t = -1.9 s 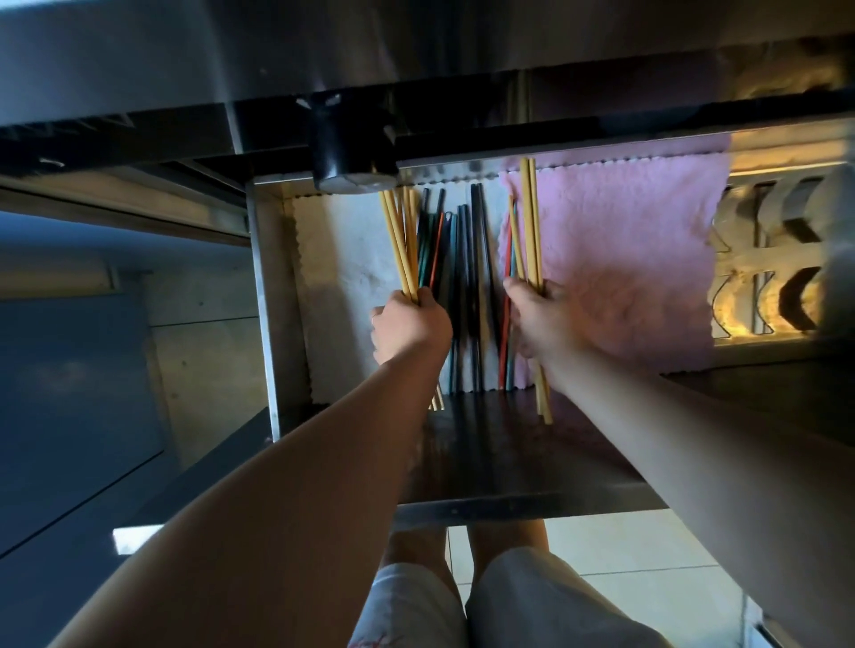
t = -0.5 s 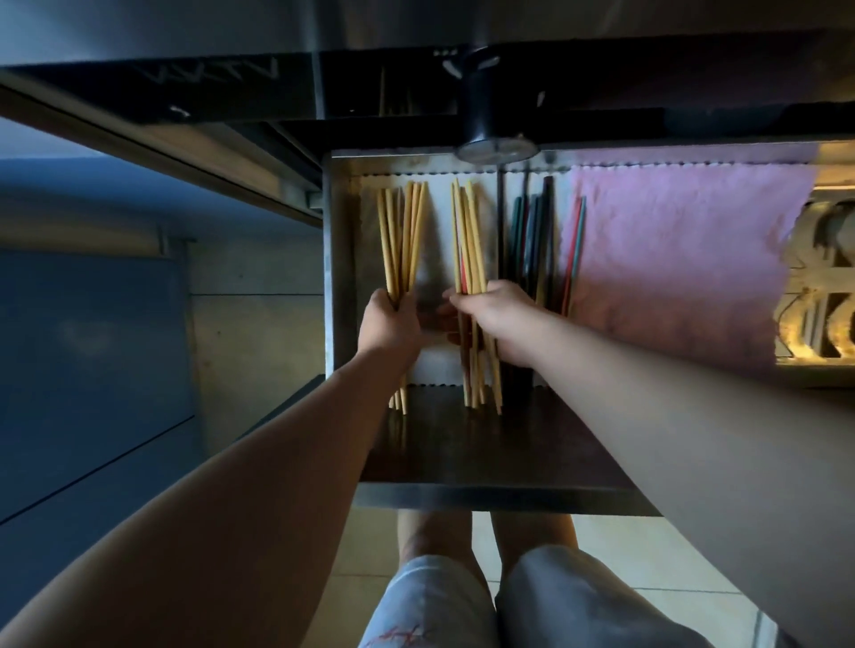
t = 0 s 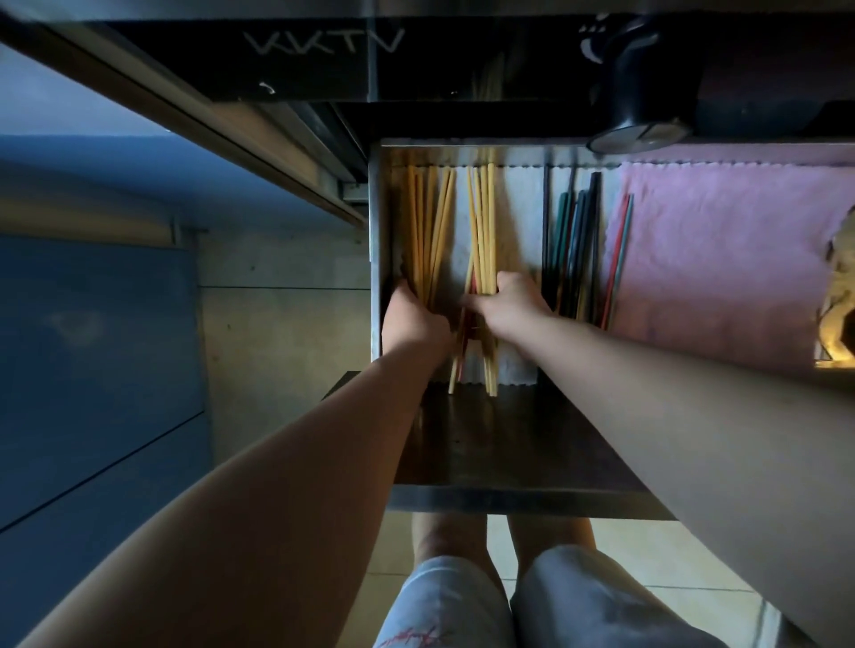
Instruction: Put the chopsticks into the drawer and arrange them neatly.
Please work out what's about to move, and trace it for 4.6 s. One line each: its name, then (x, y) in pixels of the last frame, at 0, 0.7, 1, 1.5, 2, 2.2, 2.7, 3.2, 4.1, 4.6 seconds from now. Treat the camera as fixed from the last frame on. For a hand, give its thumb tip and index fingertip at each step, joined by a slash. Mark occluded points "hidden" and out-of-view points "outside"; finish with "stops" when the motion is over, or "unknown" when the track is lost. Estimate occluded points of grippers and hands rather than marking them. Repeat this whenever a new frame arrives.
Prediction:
small bunch of wooden chopsticks: (484, 278) (532, 266) (521, 258) (529, 263) (529, 263) (529, 263) (509, 273) (469, 277) (452, 274) (449, 273)
red chopstick: (472, 285) (474, 279) (474, 279) (485, 278) (592, 276) (599, 271) (611, 256) stops
left hand: (429, 321)/(402, 279) (445, 325)/(471, 251) (438, 335)/(463, 267) (436, 335)/(459, 268) (447, 336)/(462, 273) (451, 340)/(460, 273) (446, 340)/(457, 275) (433, 336)/(431, 267) (442, 322)/(424, 268) (463, 309)/(420, 263)
right hand: (460, 290)/(475, 290) (533, 272)/(541, 269) (499, 280)/(502, 276) (478, 284)/(493, 285) (592, 291)/(586, 292) (596, 284)/(603, 270) (522, 270)/(534, 263) (492, 279)/(487, 280) (478, 280)/(470, 271) (484, 291)/(478, 283)

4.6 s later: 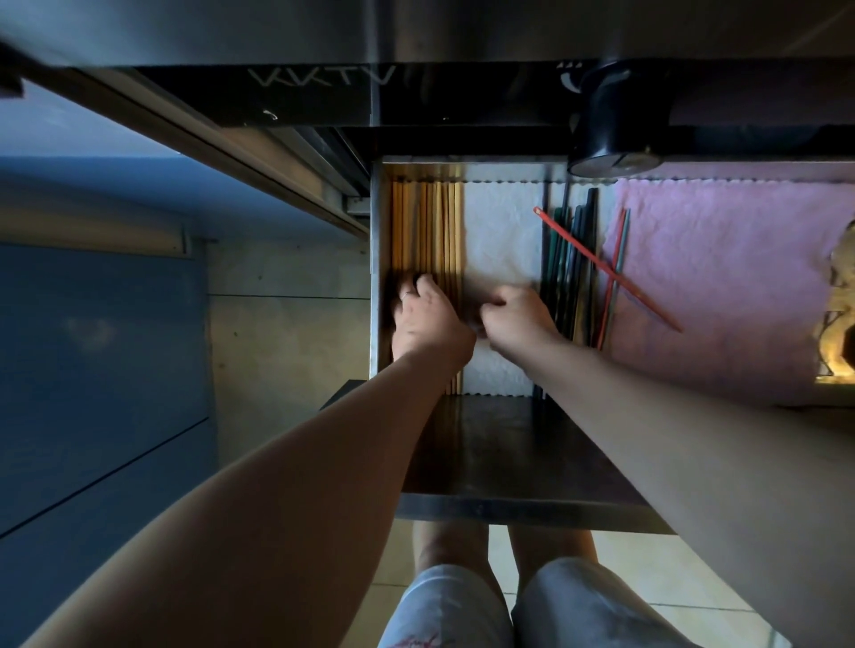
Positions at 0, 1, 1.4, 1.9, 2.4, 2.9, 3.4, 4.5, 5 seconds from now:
left hand: (461, 321)/(420, 276) (469, 327)/(476, 274) (461, 342)/(426, 272) (469, 336)/(426, 271) (471, 322)/(433, 275) (468, 311)/(437, 270) (467, 324)/(424, 262) (437, 332)/(462, 259) (437, 353)/(455, 274)
right hand: (482, 303)/(477, 295) (521, 299)/(506, 294) (487, 297)/(482, 285) (487, 305)/(479, 298) (482, 315)/(470, 309) (481, 316)/(469, 321) (490, 313)/(477, 306) (495, 301)/(475, 290) (493, 308)/(467, 294)

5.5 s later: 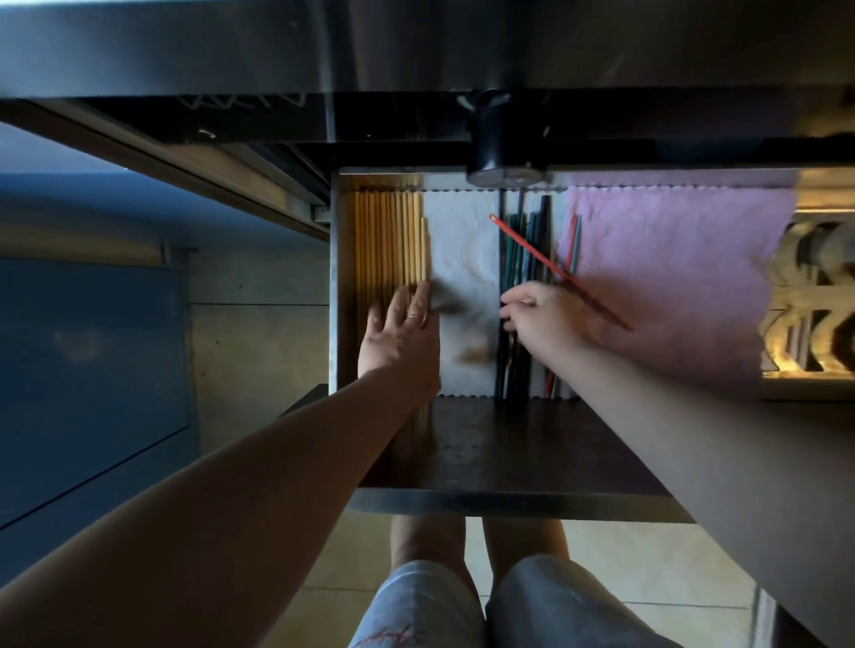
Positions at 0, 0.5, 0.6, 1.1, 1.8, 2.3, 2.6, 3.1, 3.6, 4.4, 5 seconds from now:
red chopstick: (561, 273) (571, 275) (572, 274) (567, 271) (631, 294) stops
pair of black chopsticks: hidden hidden hidden (504, 290) (504, 291) (468, 300) (481, 294) (480, 300) (501, 291) (518, 282) (514, 280)
pair of black chopsticks: hidden hidden hidden hidden hidden (548, 294) (548, 290) (553, 291) (563, 289) (573, 291) (584, 289)
left hand: (422, 356)/(438, 300) (530, 286)/(512, 279) (540, 267)/(517, 277) (505, 296)/(492, 289) (498, 316)/(501, 317) (474, 313)/(479, 308) (501, 295)/(502, 299) (494, 307)/(499, 307) (506, 298)/(514, 285) (510, 291)/(516, 268) (526, 288)/(513, 287)
right hand: (508, 307)/(493, 306) (568, 315)/(577, 313) (573, 311)/(575, 314) (574, 273)/(579, 272) (608, 315)/(612, 303) (553, 308)/(544, 302) (538, 291)/(547, 284) (534, 277)/(544, 285) (563, 280)/(563, 280) (572, 287)/(568, 287) (572, 275)/(568, 274)

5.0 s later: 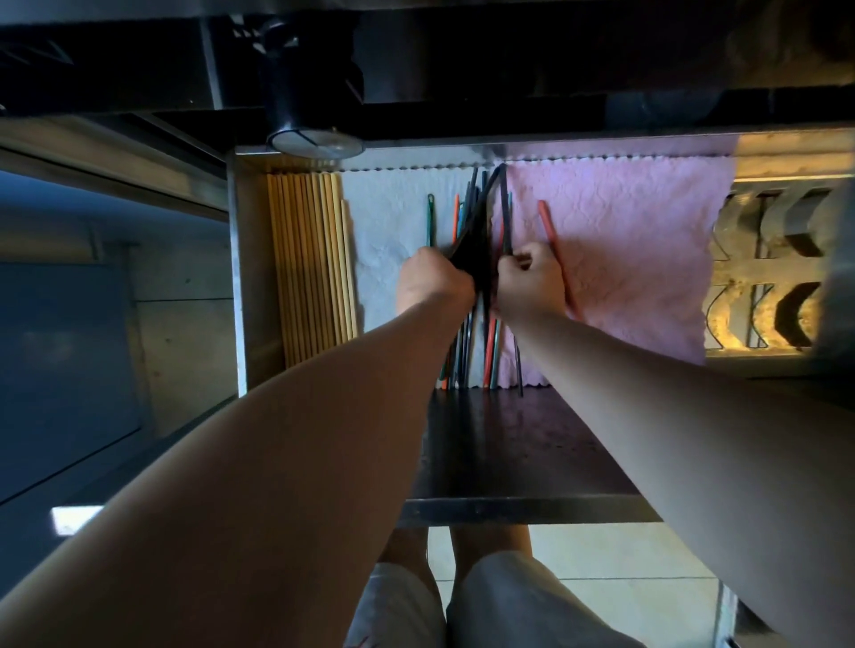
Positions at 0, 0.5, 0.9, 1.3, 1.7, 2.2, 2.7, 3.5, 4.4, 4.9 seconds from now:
pair of black chopsticks: (444, 265) (414, 268) (394, 283) (413, 273) (374, 286) (360, 282) (357, 280) stops
pair of black chopsticks: (510, 271) (505, 273) (494, 267) (507, 250) (442, 273) (401, 284) (371, 282) (366, 284) stops
left hand: (455, 272)/(444, 272) (413, 258)/(412, 262) (399, 277)/(407, 281) (409, 269)/(417, 279) (381, 283)/(390, 281) (361, 304)/(363, 286) (342, 314)/(335, 274) (340, 336)/(366, 263) (331, 330)/(347, 265) (350, 341)/(362, 269)
right hand: (500, 257)/(498, 256) (483, 270)/(490, 269) (488, 262)/(492, 263) (499, 240)/(501, 248) (426, 263)/(415, 277) (402, 291)/(398, 276) (410, 273)/(408, 268) (391, 286)/(377, 288) (376, 284)/(366, 275) (433, 283)/(424, 277)

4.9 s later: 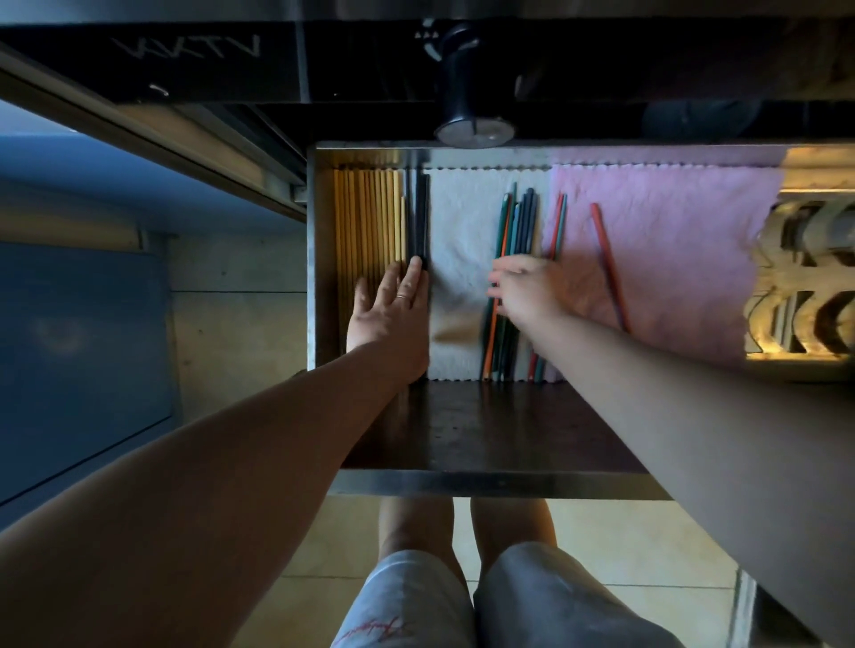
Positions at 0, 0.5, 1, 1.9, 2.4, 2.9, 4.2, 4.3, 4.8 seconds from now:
bunch of dark green chopsticks: (504, 285) (497, 282) (481, 280) (489, 284) (491, 274) (504, 271) (453, 276) (466, 275) (502, 276)
teal and dark chopstick pair: (550, 285) (550, 285) (550, 285) (549, 283) (576, 272) (571, 280) (542, 274) (556, 276) (607, 277)
left hand: (407, 331)/(422, 263) (504, 284)/(488, 278) (487, 277)/(482, 280) (509, 287)/(508, 287) (499, 279)/(496, 279) (506, 280)/(501, 273) (460, 270)/(464, 275) (480, 270)/(479, 276) (519, 291)/(505, 292)
right hand: (491, 277)/(480, 273) (577, 288)/(568, 278) (563, 277)/(564, 282) (544, 275)/(549, 289) (570, 256)/(557, 264) (563, 269)/(552, 272) (517, 267)/(540, 267) (534, 262)/(548, 271) (604, 257)/(601, 264)

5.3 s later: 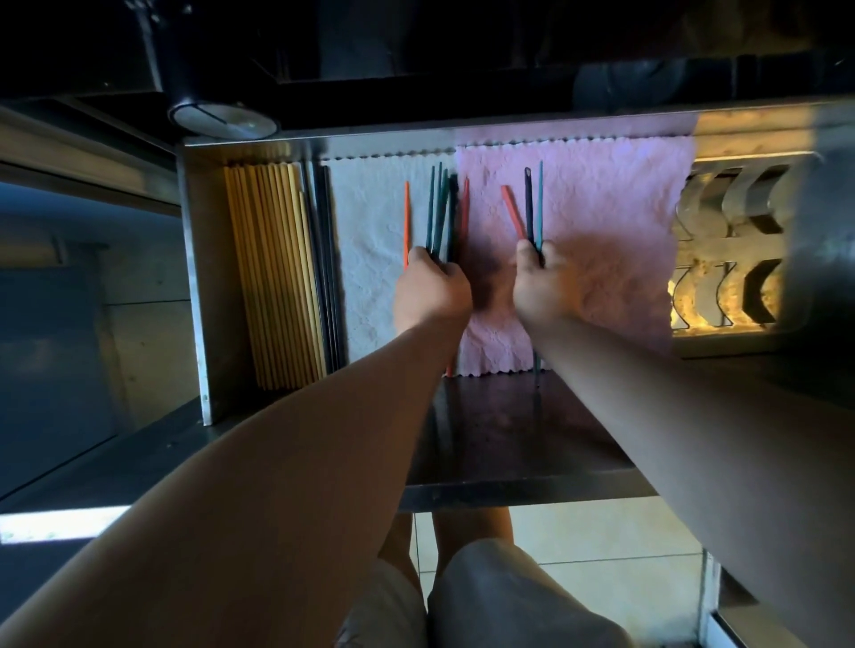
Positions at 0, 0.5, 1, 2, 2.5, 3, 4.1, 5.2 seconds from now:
bunch of dark green chopsticks: (436, 263) (426, 265) (357, 273) (350, 278) stops
teal and dark chopstick pair: (537, 262) (559, 270) (462, 273) (364, 276) (363, 275) (356, 274) (364, 273) (366, 272)
left hand: (438, 263)/(432, 265) (441, 261)/(431, 272) (356, 283)/(371, 270) (338, 300)/(332, 259) (328, 319)/(340, 247) (331, 311)/(343, 241) (341, 311)/(356, 241) (318, 327)/(336, 254)
right hand: (525, 238)/(514, 261) (536, 239)/(534, 267) (450, 237)/(440, 267) (397, 267)/(397, 256) (382, 277)/(374, 269) (379, 293)/(367, 294) (391, 270)/(386, 259) (361, 245)/(375, 252)

